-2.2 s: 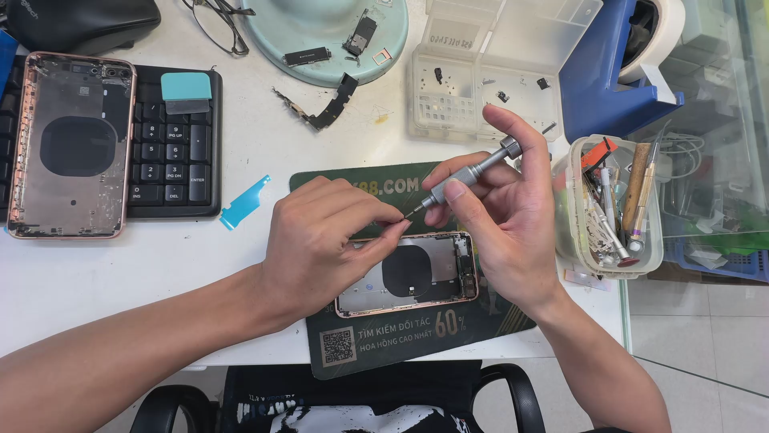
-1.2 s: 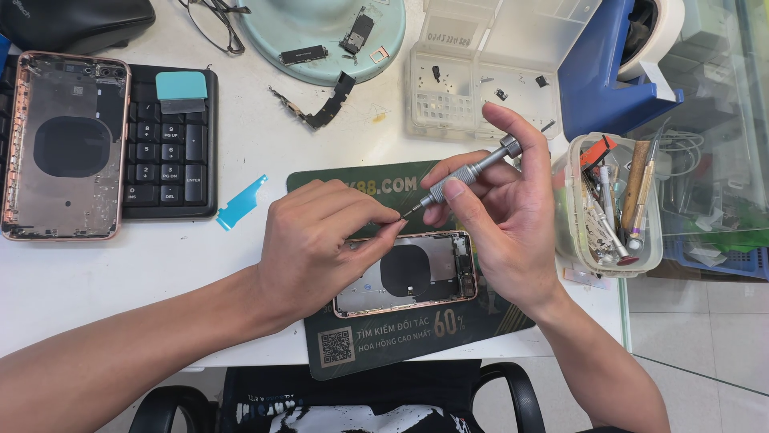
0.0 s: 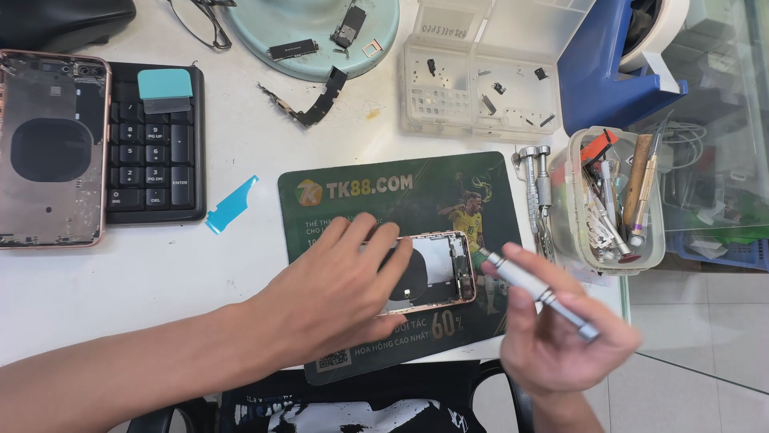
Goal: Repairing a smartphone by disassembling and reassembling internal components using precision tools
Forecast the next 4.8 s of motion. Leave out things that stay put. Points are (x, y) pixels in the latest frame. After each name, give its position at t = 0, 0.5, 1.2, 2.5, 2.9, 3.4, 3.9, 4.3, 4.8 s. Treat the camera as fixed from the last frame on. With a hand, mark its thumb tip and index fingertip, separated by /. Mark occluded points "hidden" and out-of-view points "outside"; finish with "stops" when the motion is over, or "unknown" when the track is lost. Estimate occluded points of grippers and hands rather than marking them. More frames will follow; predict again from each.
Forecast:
silver precision screwdriver: (529, 284) (460, 285) (453, 283) hidden hidden hidden hidden (453, 302) (459, 299)
left hand: (403, 321)/(399, 239) (417, 309)/(400, 239) (418, 307)/(396, 240) (418, 307)/(395, 240) (416, 304)/(391, 243) (416, 300)/(381, 263) (414, 303)/(392, 247) (414, 302)/(387, 254) (417, 305)/(398, 239)
right hand: (518, 290)/(562, 299) (465, 306)/(470, 301) (459, 302)/(460, 295) (442, 289)/(429, 266) (428, 286)/(425, 259) (443, 287)/(418, 263) (436, 294)/(412, 267) (434, 289)/(414, 263) (431, 283)/(421, 258)

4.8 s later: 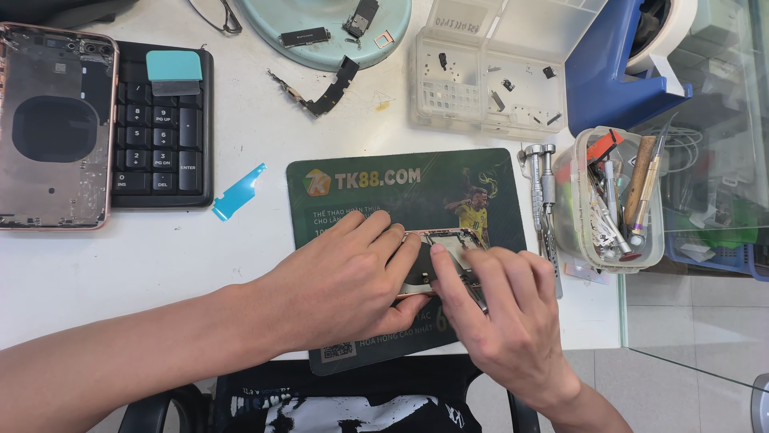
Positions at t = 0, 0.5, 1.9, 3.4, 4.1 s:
rose gold phone housing with internal parts: (416, 265) (416, 265) (410, 263) (442, 279) (444, 290)
silver precision screwdriver: (473, 292) (472, 290) (606, 279) (549, 304) (553, 358)
left hand: (430, 298)/(412, 232) (428, 296)/(412, 232) (392, 301)/(423, 215) (425, 265)/(487, 277) (452, 296)/(476, 303)
right hand: (446, 276)/(436, 252) (461, 271)/(435, 247) (627, 290)/(656, 262) (512, 289)/(500, 279) (535, 323)/(512, 304)

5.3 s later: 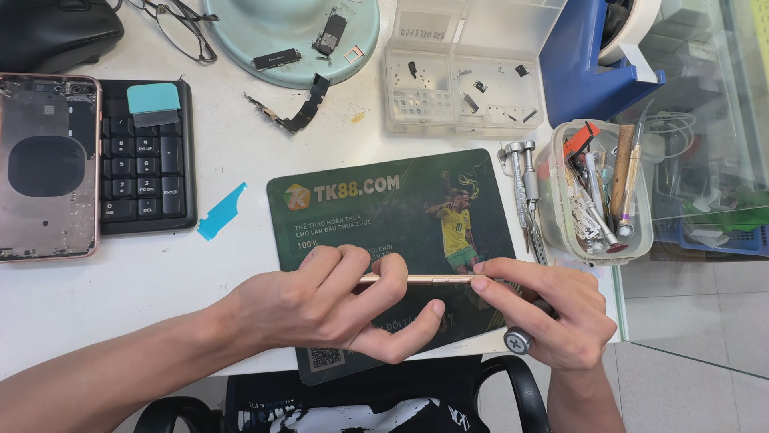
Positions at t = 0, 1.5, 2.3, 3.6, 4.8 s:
rose gold phone housing with internal parts: (410, 280) (402, 275) (402, 291) (400, 297) (420, 291)
silver precision screwdriver: (524, 331) (507, 256) (476, 290) (462, 285) (433, 271)
left hand: (394, 273)/(439, 306) (394, 257)/(382, 235) (388, 248)/(377, 261) (380, 232)/(384, 239) (367, 266)/(394, 245)
right hand: (504, 280)/(478, 280) (464, 246)/(458, 218) (438, 252)/(443, 244) (422, 273)/(428, 244) (453, 255)/(416, 245)

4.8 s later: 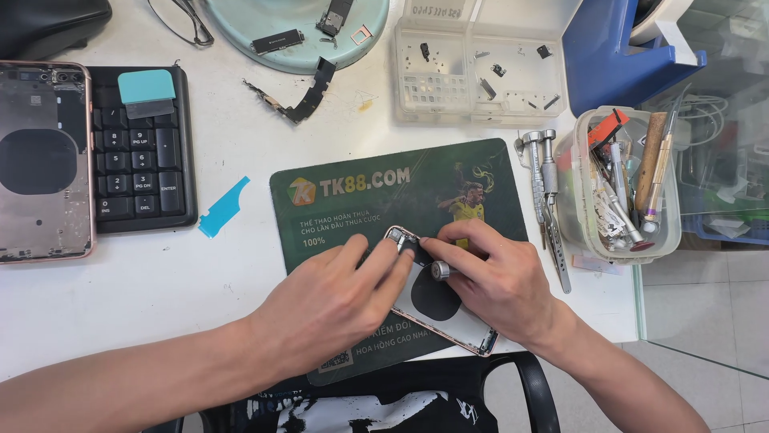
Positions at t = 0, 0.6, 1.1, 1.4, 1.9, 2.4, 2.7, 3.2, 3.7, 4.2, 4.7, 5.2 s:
silver precision screwdriver: (446, 269) (443, 274) (449, 262) (451, 254) (444, 265) (416, 304) (401, 310) (425, 302) (436, 302) (432, 296) (429, 302) (420, 315)
left hand: (377, 265)/(406, 244) (375, 282)/(393, 249) (375, 275)/(394, 248) (326, 299)/(371, 276) (395, 316)/(384, 269) (385, 318)/(363, 280) (384, 318)/(362, 280) (381, 314)/(367, 274) (384, 312)/(374, 265) (385, 312)/(373, 264) (385, 312)/(370, 265) (384, 310)/(366, 270)
right hand: (467, 252)/(428, 243) (463, 246)/(415, 241) (450, 244)/(423, 242) (452, 249)/(419, 242) (423, 256)/(417, 242) (419, 267)/(383, 259) (399, 273)/(383, 262) (445, 253)/(379, 260) (443, 261)/(392, 262) (438, 264)/(389, 260) (440, 265)/(389, 259) (428, 278)/(387, 261)

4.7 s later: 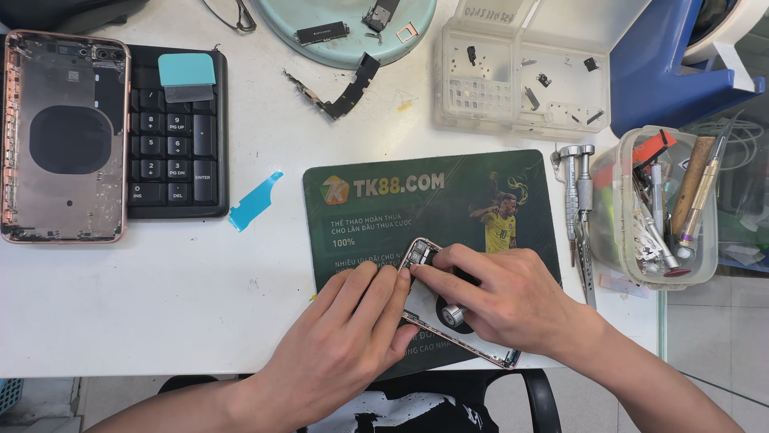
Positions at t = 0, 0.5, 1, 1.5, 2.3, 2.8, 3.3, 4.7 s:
rose gold phone housing with internal parts: (454, 304) (450, 303) (449, 303) (450, 304) (457, 300) (464, 296) (464, 298) (474, 292)
silver precision screwdriver: (458, 313) (447, 326) (451, 316) (453, 317) (479, 319) (514, 309) (480, 310) (489, 254)
left hand: (416, 321)/(403, 272) (416, 319)/(399, 277) (415, 320)/(401, 277) (414, 322)/(401, 277) (418, 324)/(407, 273) (421, 324)/(409, 268) (423, 324)/(424, 253) (439, 320)/(437, 260)
right hand: (470, 276)/(419, 266) (457, 288)/(416, 268) (459, 279)/(419, 268) (462, 283)/(417, 269) (482, 282)/(438, 264) (502, 269)/(477, 256) (482, 267)/(448, 253) (455, 252)/(446, 241)

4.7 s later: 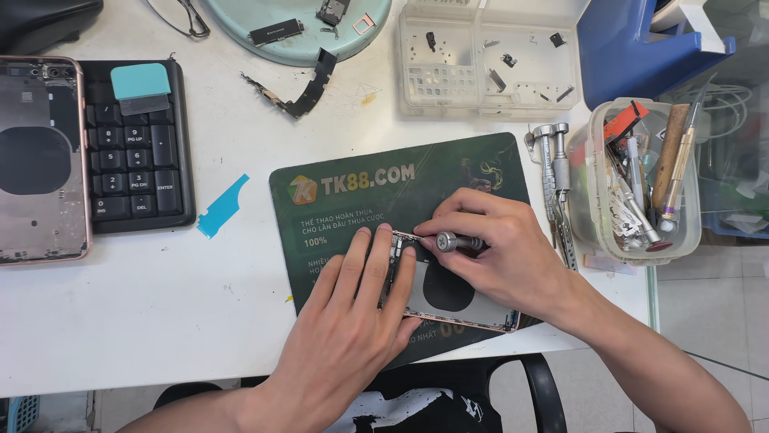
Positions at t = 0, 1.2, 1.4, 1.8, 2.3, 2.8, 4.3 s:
silver precision screwdriver: (460, 243) (676, 207) (702, 128) (583, 24) (521, 50) (509, 48) (458, 232)
left hand: (417, 312)/(409, 253) (425, 317)/(403, 243) (425, 316)/(406, 243) (428, 313)/(404, 243) (431, 314)/(405, 241) (431, 316)/(405, 241) (397, 278)/(386, 268)
right hand: (427, 244)/(416, 233) outside/(641, 146) (734, 116)/(685, 104) (536, 18)/outside (502, 47)/outside (492, 47)/outside (459, 235)/(484, 164)

